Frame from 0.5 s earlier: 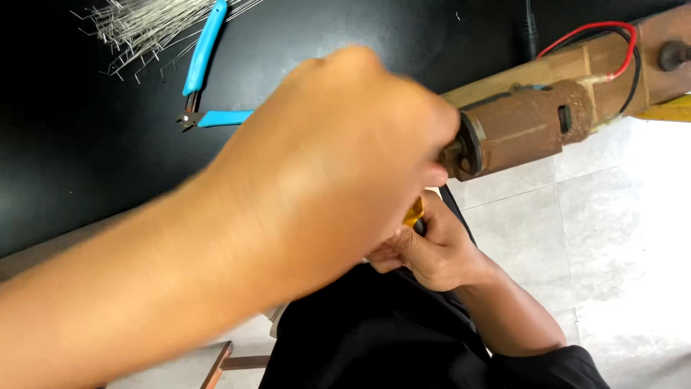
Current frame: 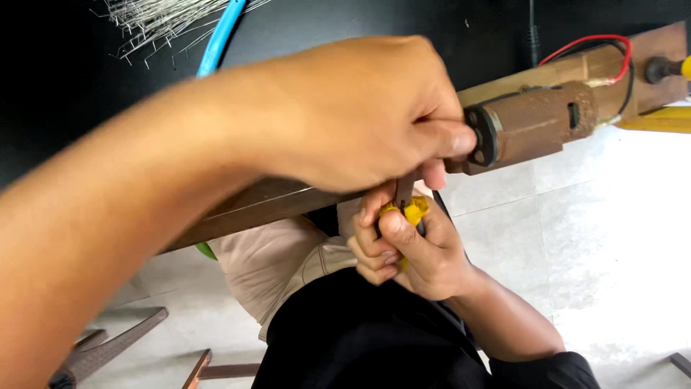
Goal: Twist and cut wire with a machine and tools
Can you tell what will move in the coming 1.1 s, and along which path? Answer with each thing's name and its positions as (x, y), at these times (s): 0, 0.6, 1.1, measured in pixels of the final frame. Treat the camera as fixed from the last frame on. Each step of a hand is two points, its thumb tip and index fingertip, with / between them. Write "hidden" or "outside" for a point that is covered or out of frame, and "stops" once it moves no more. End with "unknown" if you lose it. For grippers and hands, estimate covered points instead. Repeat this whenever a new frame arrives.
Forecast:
yellow-handled pliers: (406, 214) (465, 305) (284, 147)
left hand: (454, 141)/(397, 192) (356, 167)/(351, 171) (260, 206)/(279, 198)
right hand: (388, 223)/(367, 226) outside/(435, 223) (158, 96)/(154, 58)

